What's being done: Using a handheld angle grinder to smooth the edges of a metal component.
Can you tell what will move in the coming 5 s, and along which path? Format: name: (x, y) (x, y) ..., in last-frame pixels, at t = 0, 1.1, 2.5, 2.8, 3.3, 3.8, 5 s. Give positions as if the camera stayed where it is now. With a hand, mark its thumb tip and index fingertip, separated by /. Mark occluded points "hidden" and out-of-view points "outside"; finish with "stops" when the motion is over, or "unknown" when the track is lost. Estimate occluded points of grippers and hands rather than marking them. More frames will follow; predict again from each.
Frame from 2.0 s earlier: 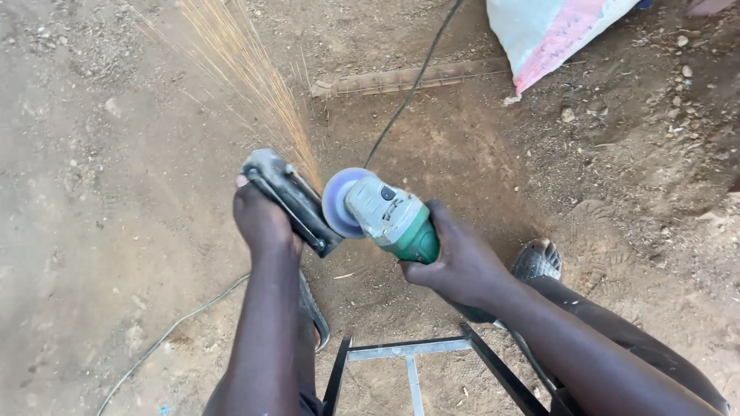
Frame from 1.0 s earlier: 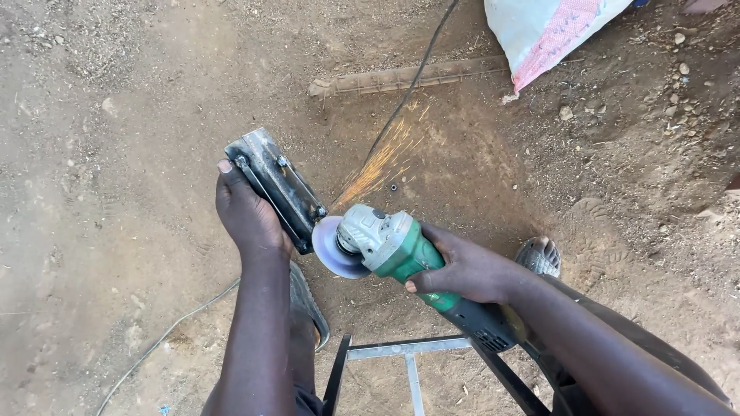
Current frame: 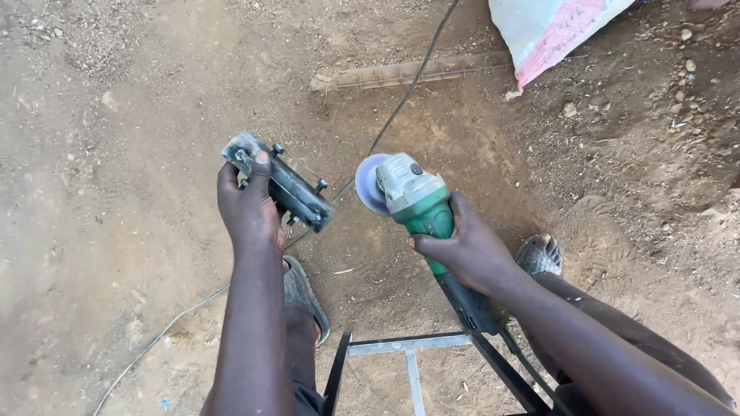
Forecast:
green angle grinder: (428, 225) (392, 264) (406, 241) (405, 241) (405, 246) (404, 243) (438, 204)
welded metal bracket with bolts: (279, 183) (281, 180) (280, 186) (281, 186) (279, 187) (279, 187) (346, 207)
left hand: (260, 152)/(240, 153) (266, 155)/(247, 154) (269, 162)/(253, 160) (268, 161)/(252, 159) (266, 162)/(249, 160) (267, 161)/(248, 154) (354, 218)/(351, 194)
right hand: (411, 251)/(431, 218) (390, 296)/(402, 246) (396, 275)/(418, 229) (398, 275)/(418, 227) (398, 278)/(416, 231) (398, 275)/(419, 229) (423, 232)/(451, 196)

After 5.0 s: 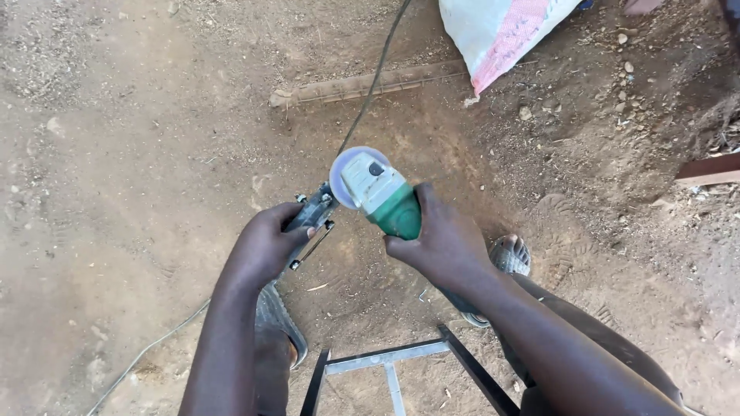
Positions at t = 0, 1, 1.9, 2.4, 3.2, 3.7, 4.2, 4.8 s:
green angle grinder: (397, 215) (390, 224) (415, 210) (406, 213) (411, 212) (413, 212) (419, 207) (443, 184)
welded metal bracket with bolts: (306, 223) (306, 223) (330, 239) (313, 218) (294, 218) (311, 242) (315, 322) (330, 239)
left hand: (315, 234)/(311, 208) (317, 207)/(312, 196) (337, 231)/(334, 211) (317, 220)/(312, 201) (313, 205)/(295, 199) (316, 241)/(301, 224) (327, 307)/(318, 303) (329, 228)/(332, 235)
right hand: (382, 244)/(409, 205) (379, 254)/(403, 210) (390, 221)/(425, 185) (383, 236)/(411, 200) (379, 226)/(411, 196) (383, 225)/(415, 196) (386, 218)/(419, 193) (405, 188)/(445, 166)

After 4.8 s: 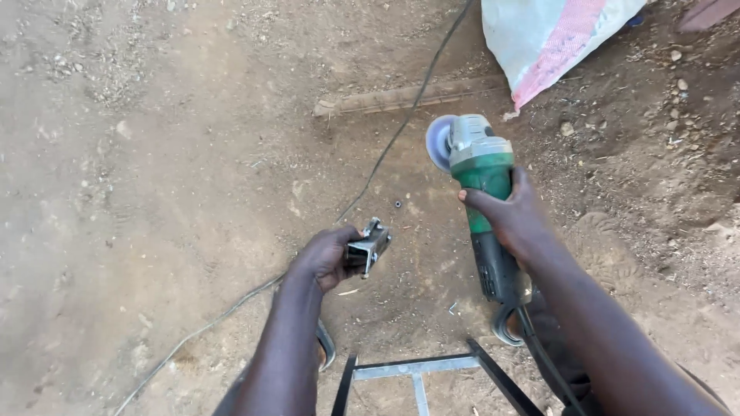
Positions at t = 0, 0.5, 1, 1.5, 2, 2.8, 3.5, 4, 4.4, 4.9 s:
green angle grinder: (486, 196) (478, 198) (481, 195) (471, 204) (430, 241) (423, 256) (426, 261) (430, 250) (430, 251) (428, 259)
welded metal bracket with bolts: (367, 247) (388, 218) (372, 203) (379, 213) (338, 211) (342, 222) (339, 218) (342, 224) (351, 232) (345, 227)
left hand: (367, 237)/(368, 243) (387, 222)/(384, 219) (351, 209)/(365, 211) (371, 219)/(373, 202) (310, 184)/(327, 188) (323, 186)/(338, 187) (319, 182)/(336, 184) (321, 191)/(335, 193) (330, 197)/(348, 202) (324, 193)/(343, 202)
right hand: (448, 199)/(487, 180) (451, 204)/(484, 184) (453, 198)/(485, 182) (445, 204)/(470, 189) (414, 249)/(424, 225) (411, 269)/(411, 236) (411, 269)/(411, 242) (421, 250)/(418, 235) (419, 253)/(418, 233) (415, 258)/(413, 241)

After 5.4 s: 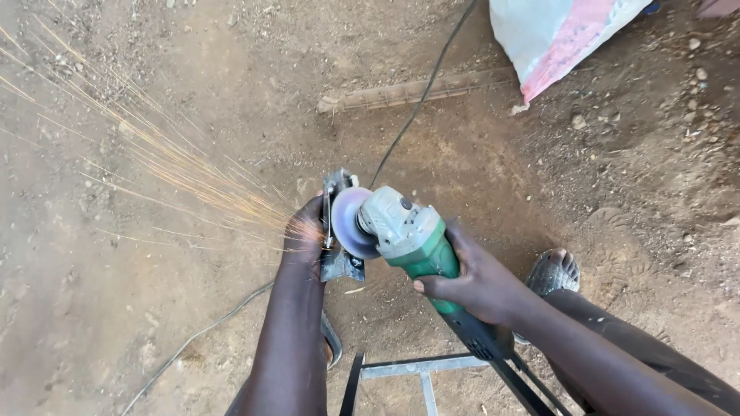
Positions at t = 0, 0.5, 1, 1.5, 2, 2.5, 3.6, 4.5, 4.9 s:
green angle grinder: (425, 263) (430, 263) (430, 266) (432, 260) (436, 250) (438, 249) (424, 265) (450, 243) (472, 226)
welded metal bracket with bolts: (339, 228) (341, 226) (342, 224) (341, 227) (342, 218) (326, 200) (313, 190) (278, 179) (290, 195)
left hand: (330, 192)/(341, 201) (341, 202)/(353, 203) (344, 210)/(350, 196) (337, 195)/(344, 196) (322, 186)/(333, 194) (295, 174)/(311, 178) (283, 183)/(301, 187) (236, 172)/(255, 171) (254, 169)/(275, 174)
right hand: (418, 295)/(422, 234) (423, 299)/(422, 240) (425, 301)/(422, 244) (429, 293)/(430, 239) (421, 282)/(430, 231) (424, 278)/(434, 233) (424, 298)/(435, 253) (431, 269)/(454, 231) (443, 232)/(467, 212)

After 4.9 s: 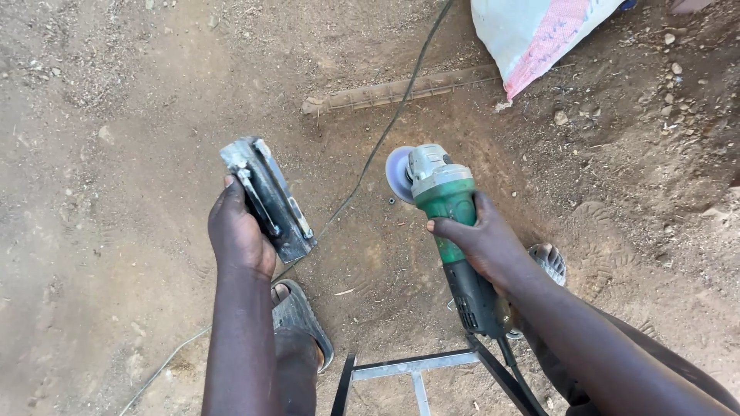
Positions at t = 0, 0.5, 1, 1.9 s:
green angle grinder: (451, 224) (442, 218) (436, 220) (464, 220)
welded metal bracket with bolts: (269, 200) (342, 224) (350, 225) (307, 209)
left hand: (231, 174)/(253, 179) (319, 180)/(350, 208) (321, 181)/(356, 216) (287, 175)/(304, 186)
right hand: (422, 231)/(446, 210) (421, 244)/(445, 212) (423, 251)/(445, 206) (442, 214)/(457, 205)

